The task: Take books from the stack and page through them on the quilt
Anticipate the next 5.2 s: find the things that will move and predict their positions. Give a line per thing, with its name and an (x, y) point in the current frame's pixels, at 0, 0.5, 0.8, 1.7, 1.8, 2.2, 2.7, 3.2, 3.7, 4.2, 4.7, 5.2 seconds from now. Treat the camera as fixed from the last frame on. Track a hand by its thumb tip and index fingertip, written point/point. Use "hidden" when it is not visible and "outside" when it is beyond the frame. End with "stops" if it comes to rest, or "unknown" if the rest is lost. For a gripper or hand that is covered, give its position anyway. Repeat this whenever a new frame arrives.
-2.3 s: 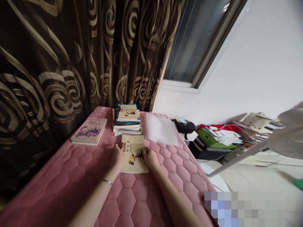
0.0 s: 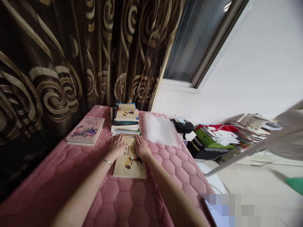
left hand: (124, 142)/(123, 135) (123, 158)/(127, 149) (124, 157)/(126, 148) (117, 173)/(122, 169) (116, 174)/(122, 169) (125, 176)/(127, 174) (119, 173)/(121, 173) (113, 174)/(117, 170) (122, 177)/(122, 165) (123, 175)/(125, 169) (114, 174)/(119, 167) (115, 176)/(118, 167)
right hand: (135, 143)/(136, 137) (130, 152)/(131, 143) (136, 164)/(136, 154) (147, 167)/(143, 164) (148, 167)/(143, 164) (130, 183)/(129, 170) (136, 179)/(136, 174) (143, 179)/(140, 174) (134, 185)/(135, 169) (131, 180)/(133, 171) (143, 180)/(139, 171) (143, 173)/(142, 173)

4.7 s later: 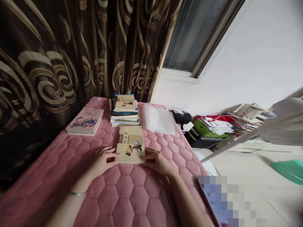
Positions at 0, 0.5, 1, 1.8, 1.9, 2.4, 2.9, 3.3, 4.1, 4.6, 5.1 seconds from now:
beige illustrated paperback book: (131, 144) (131, 144) (131, 144) (130, 147) (130, 147) (126, 148) (123, 148) (132, 144) stops
left hand: (115, 161)/(119, 155) (116, 162)/(118, 155) (117, 162)/(119, 156) (115, 162)/(119, 157) (115, 162)/(119, 157) (107, 158)/(112, 152) (102, 150)/(101, 143) (113, 146)/(115, 138) (128, 156)/(133, 152) (125, 153)/(130, 153) (122, 153)/(122, 153)
right hand: (142, 165)/(139, 158) (142, 159)/(141, 159) (133, 134)/(136, 129) (133, 135)/(136, 129) (133, 134)/(136, 130) (132, 135)/(138, 133) (139, 143)/(144, 147) (149, 146)/(149, 151) (149, 145)/(150, 150) (134, 154)/(136, 152) (139, 153)/(142, 151)

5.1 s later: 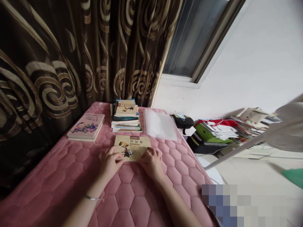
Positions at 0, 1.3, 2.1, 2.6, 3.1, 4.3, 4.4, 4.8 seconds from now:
left hand: (122, 159)/(122, 159) (116, 160)/(117, 156) (125, 159)/(118, 154) (113, 159)/(117, 154) (111, 158)/(117, 154) (109, 158)/(116, 154) (109, 157)/(116, 154) (112, 153)/(115, 155)
right hand: (140, 159)/(142, 157) (147, 163)/(147, 154) (138, 160)/(146, 154) (149, 161)/(148, 157) (151, 161)/(148, 155) (153, 157)/(149, 155) stops

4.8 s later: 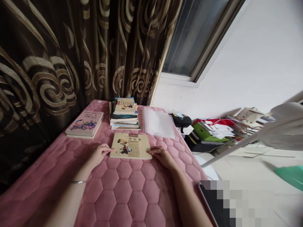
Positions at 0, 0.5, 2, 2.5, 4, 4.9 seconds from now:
beige illustrated paperback book: (131, 146) (131, 146) (131, 146) (131, 146) (128, 137) (131, 145)
left hand: (111, 149)/(114, 151) (127, 159)/(119, 147) (114, 158)/(116, 148) (125, 163)/(123, 165) (125, 154)/(122, 155) (118, 149)/(116, 146)
right hand: (151, 153)/(148, 152) (136, 160)/(142, 148) (146, 142)/(142, 139) (134, 138)/(131, 133) (131, 127)/(136, 128) (143, 144)/(141, 145)

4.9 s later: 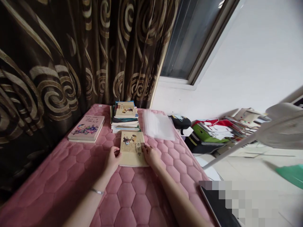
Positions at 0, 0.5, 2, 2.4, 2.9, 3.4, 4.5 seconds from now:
left hand: (120, 153)/(118, 150) (121, 155)/(125, 156) (121, 169)/(126, 159) (123, 168)/(124, 158) (125, 166)/(124, 158) (117, 165)/(123, 159) (114, 165)/(118, 158)
right hand: (144, 147)/(142, 148) (146, 151)/(142, 149) (147, 168)/(144, 162) (145, 168)/(144, 161) (138, 167)/(138, 160) (147, 167)/(143, 159) (133, 135)/(136, 136)

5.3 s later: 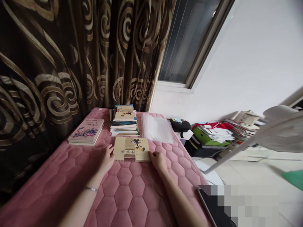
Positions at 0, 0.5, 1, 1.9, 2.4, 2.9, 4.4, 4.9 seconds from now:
beige illustrated paperback book: (132, 149) (131, 148) (131, 148) (131, 148) (131, 148) (131, 148) (128, 162) (130, 158)
left hand: (113, 152)/(113, 144) (126, 160)/(129, 157) (123, 159)/(124, 157) (121, 161)/(116, 151) (125, 160)/(116, 151) (112, 159)/(116, 153) (115, 154)/(114, 151) (119, 151)/(121, 152)
right hand: (150, 152)/(151, 159) (148, 152)/(147, 153) (138, 159)/(140, 157) (144, 160)/(145, 156) (138, 160)/(144, 154) (151, 160)/(148, 156) (139, 153)/(140, 161) (140, 150)/(137, 158)

